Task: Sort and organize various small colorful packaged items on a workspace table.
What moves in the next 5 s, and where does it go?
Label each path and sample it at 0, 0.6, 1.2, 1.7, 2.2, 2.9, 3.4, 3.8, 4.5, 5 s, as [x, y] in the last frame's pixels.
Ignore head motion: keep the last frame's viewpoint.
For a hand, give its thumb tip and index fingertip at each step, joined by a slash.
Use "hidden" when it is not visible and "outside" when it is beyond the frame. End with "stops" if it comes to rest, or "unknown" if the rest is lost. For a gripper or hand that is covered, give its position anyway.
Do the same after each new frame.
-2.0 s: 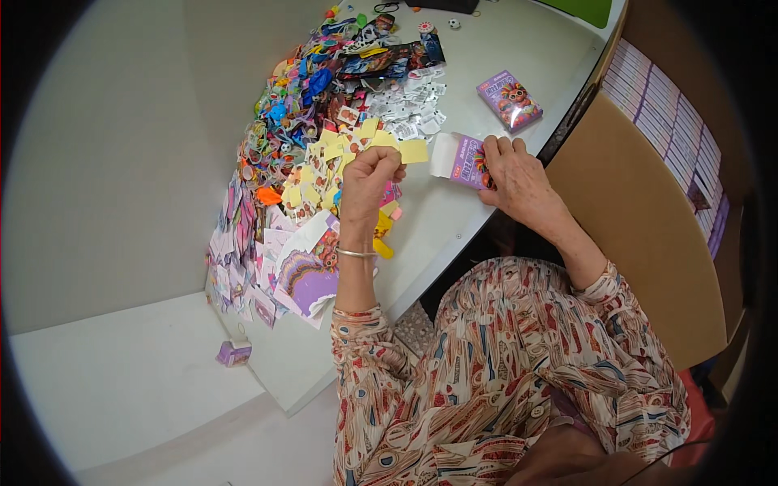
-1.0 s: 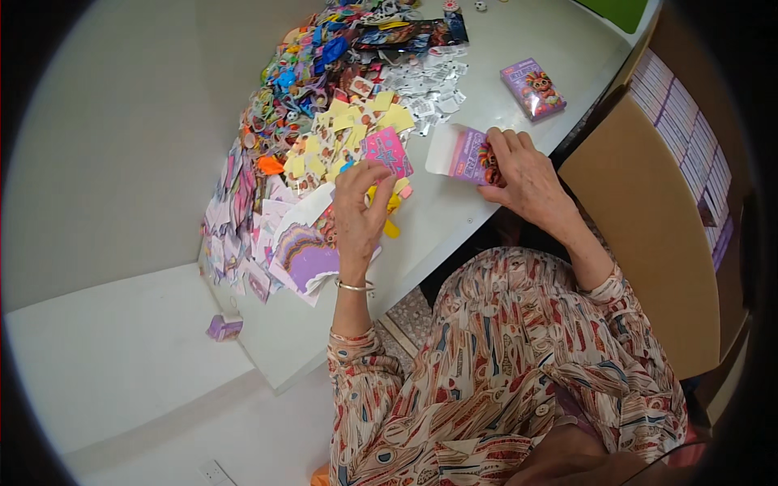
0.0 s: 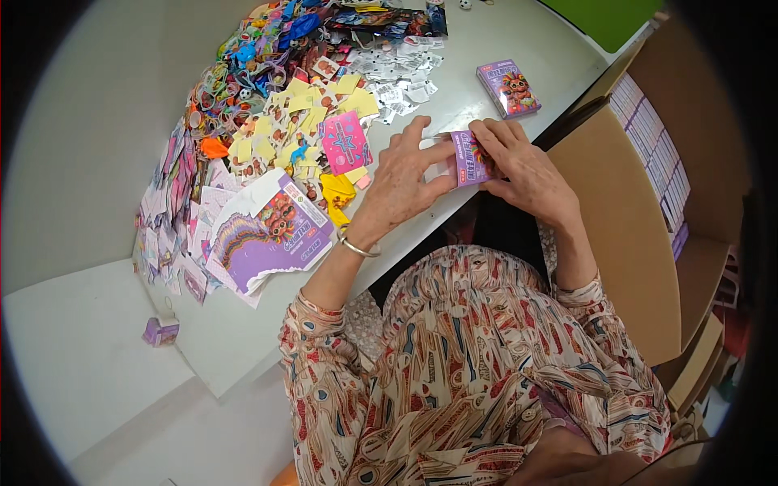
purple printed toy box: [478, 158] [470, 142] [473, 140] [460, 149] [456, 147] [474, 126] [465, 127] [456, 133] [471, 120] [443, 129]
yellow-backed cartoon sticker: hidden hidden [420, 154] [416, 139] [423, 125] hidden hidden hidden hidden hidden
small silver packet: hidden hidden [421, 167] [412, 162] [419, 143] hidden hidden hidden hidden hidden
left hand: [449, 184]/[449, 142] [445, 163]/[446, 119] [409, 139]/[413, 124] [408, 142]/[409, 142] [411, 124]/[413, 127] [374, 108]/[362, 94] [380, 96]/[370, 91] [429, 124]/[423, 116] [330, 138]/[316, 125] [338, 202]/[325, 193]
right hand: [488, 188]/[471, 125] [508, 172]/[479, 104] [497, 171]/[485, 113] [474, 182]/[473, 123] [462, 181]/[471, 124] [468, 157]/[494, 112] [462, 160]/[492, 111] [456, 164]/[480, 110] [461, 150]/[485, 109] [445, 162]/[468, 110]

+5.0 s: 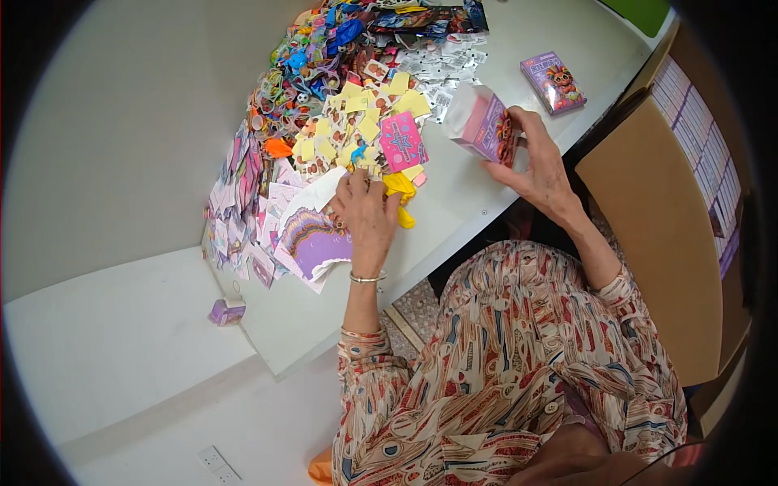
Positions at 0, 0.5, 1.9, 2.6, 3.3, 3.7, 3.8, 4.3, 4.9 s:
purple printed toy box: [489, 128] [479, 150] [486, 150] [487, 157] [491, 152] [492, 157] [492, 155] [499, 160] [493, 157]
yellow balloon: [400, 194] [377, 147] [465, 129] [469, 133] hidden hidden hidden hidden hidden
small pink and yellow toy: [417, 175] [417, 175] [412, 159] hidden hidden hidden hidden hidden hidden
left hand: [396, 198]/[383, 190] [368, 163]/[366, 159] [417, 169]/[410, 164] [459, 146]/[459, 141] [470, 159]/[463, 133] [475, 165]/[469, 139] [477, 171]/[473, 144] [484, 157]/[482, 132] [469, 156]/[467, 125]
right hand: [492, 160]/[511, 107] [487, 180]/[497, 128] [492, 178]/[505, 129] [486, 189]/[496, 133] [487, 181]/[491, 111] [488, 188]/[486, 119] [488, 188]/[491, 119] stops

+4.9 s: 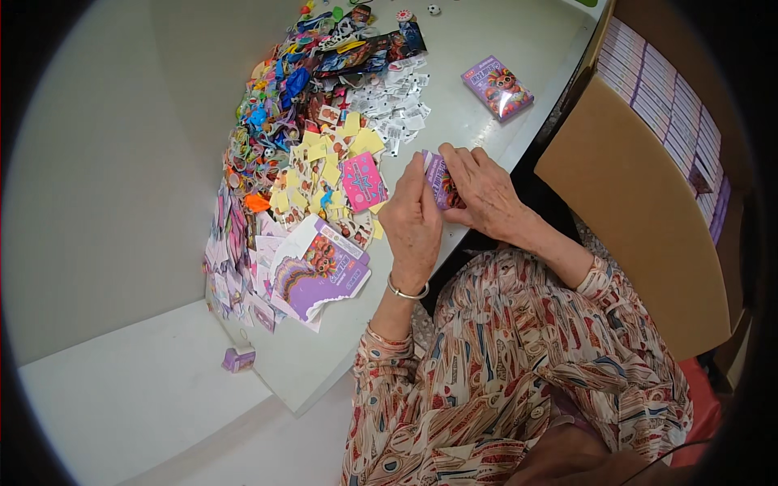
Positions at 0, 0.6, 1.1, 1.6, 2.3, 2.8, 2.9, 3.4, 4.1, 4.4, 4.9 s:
purple printed toy box: [444, 182] [443, 182] [444, 175] [448, 155] [490, 57] [494, 62] stops
purple printed folding carton: [323, 256] [323, 256] [323, 256] [323, 256] [331, 251] [362, 230] [372, 213] [420, 194] [437, 204] stops
left hand: [425, 184]/[417, 154] [438, 206]/[425, 168] [437, 197]/[430, 169] [425, 178]/[400, 150] [349, 250]/[317, 233] [349, 207]/[340, 212] [366, 199]/[357, 203] [396, 202]/[385, 177] [438, 233]/[416, 181] [422, 212]/[405, 178] [408, 203]/[407, 184]
right hand: [455, 211]/[444, 146] [452, 209]/[445, 142] [454, 202]/[445, 140] [458, 186]/[463, 121] [487, 69]/[501, 27] [375, 262]/[374, 191] [386, 246]/[390, 178] [423, 221]/[420, 180] [446, 238]/[434, 204] [447, 232]/[436, 198] [450, 236]/[440, 204]

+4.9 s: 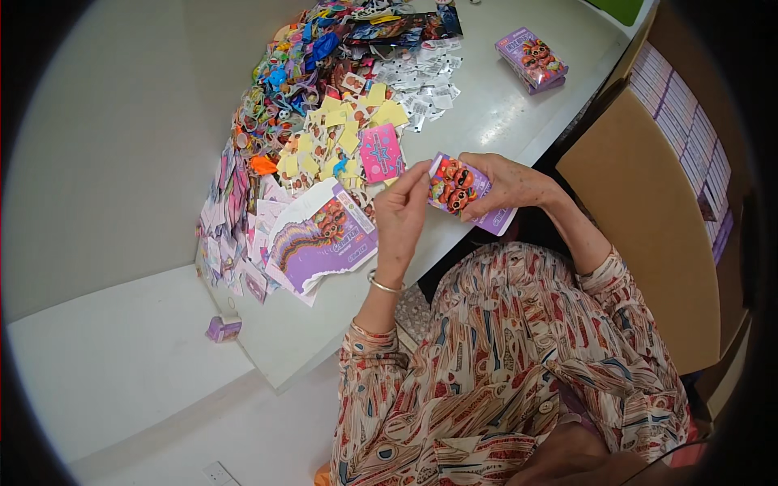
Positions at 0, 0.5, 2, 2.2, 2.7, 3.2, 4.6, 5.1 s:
purple printed folding carton: [459, 187] [467, 184] [467, 137] [463, 145] [510, 107] [517, 106] [481, 125] [481, 123]
pink patterned card: [381, 153] [381, 153] [421, 137] [427, 141] [495, 94] [501, 94] [464, 111] [463, 110]
small silver packet: hidden hidden hidden hidden hidden [427, 96] [432, 95] [454, 111]
left hand: [428, 179]/[428, 161] [431, 177]/[435, 161] [400, 122]/[388, 110] [407, 117]/[406, 110] [431, 101]/[428, 86] [441, 105]/[431, 96] [434, 101]/[433, 97] [415, 99]/[416, 94]
right hand: [466, 218]/[459, 186] [490, 186]/[465, 125] [479, 166]/[473, 110] [474, 177]/[469, 118] [504, 141]/[530, 87] [509, 140]/[537, 88] [486, 157]/[497, 108] [486, 156]/[499, 108]

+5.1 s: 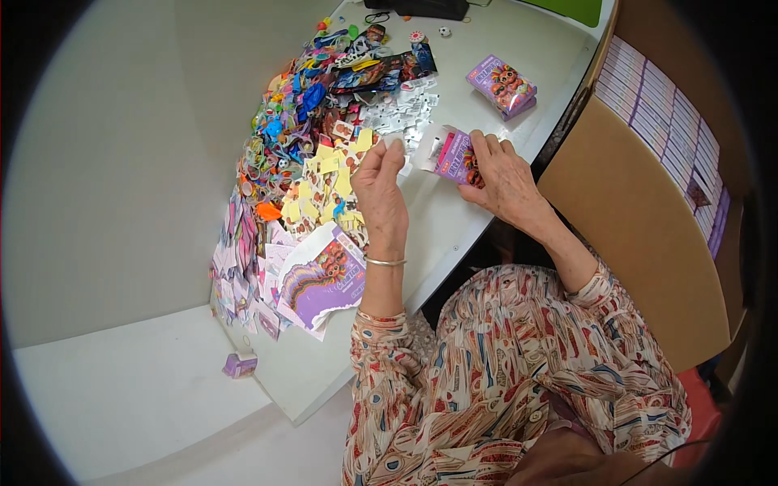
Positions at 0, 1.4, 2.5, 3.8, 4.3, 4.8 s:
purple printed folding carton: [459, 158] [453, 161] [438, 172] [399, 203] [414, 204] [403, 212]
pink patterned card: [444, 147] [441, 150] [425, 168] [385, 203] [397, 207] [386, 217]
yellow-backed cartoon sticker: hidden hidden [332, 164] [365, 172] [373, 175] [382, 176]
left hand: [396, 144]/[398, 138] [359, 162]/[357, 158] [328, 171]/[327, 173] [351, 184]/[360, 178] [355, 180]/[358, 172] [368, 183]/[371, 173]
right hand: [470, 188]/[476, 140] [454, 192]/[467, 136] [449, 200]/[451, 149] [414, 232]/[395, 176] [431, 233]/[408, 172] [424, 232]/[398, 180]

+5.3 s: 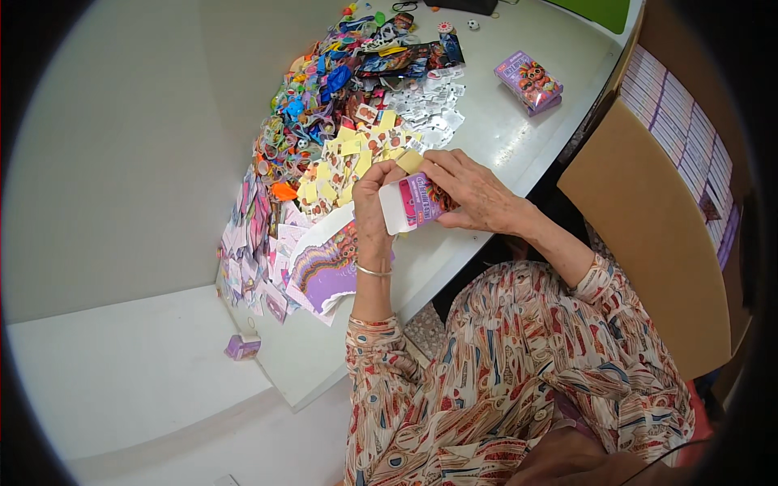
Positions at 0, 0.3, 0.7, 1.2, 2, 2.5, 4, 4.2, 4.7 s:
purple printed folding carton: [424, 198] [425, 201] [453, 177] [453, 169] [447, 178] [452, 176] [444, 210] [443, 204] [450, 183]
pink patterned card: [407, 202] [409, 203] [435, 178] [435, 167] [429, 174] [436, 162] [435, 210] [435, 204] [434, 172]
yellow-backed cartoon sticker: [410, 160] [379, 158] [375, 160] [385, 160] [415, 169] hidden hidden hidden hidden
yellow-backed sticker: hidden [397, 160] [392, 175] [397, 193] [417, 189] [436, 218] [428, 171] [425, 164] hidden
left hand: [398, 165]/[401, 161] [388, 166]/[386, 168] [379, 167]/[374, 160] [383, 168]/[383, 160] [405, 169]/[404, 161] [430, 191]/[429, 165] [410, 175]/[407, 163] [412, 176]/[412, 167] [419, 192]/[417, 185]
right hand: [446, 214]/[420, 161] [448, 217]/[424, 165] [467, 204]/[453, 148] [465, 198]/[458, 144] [457, 203]/[453, 150] [456, 201]/[458, 150] [457, 238]/[430, 173] [457, 235]/[433, 169] [454, 205]/[450, 149]

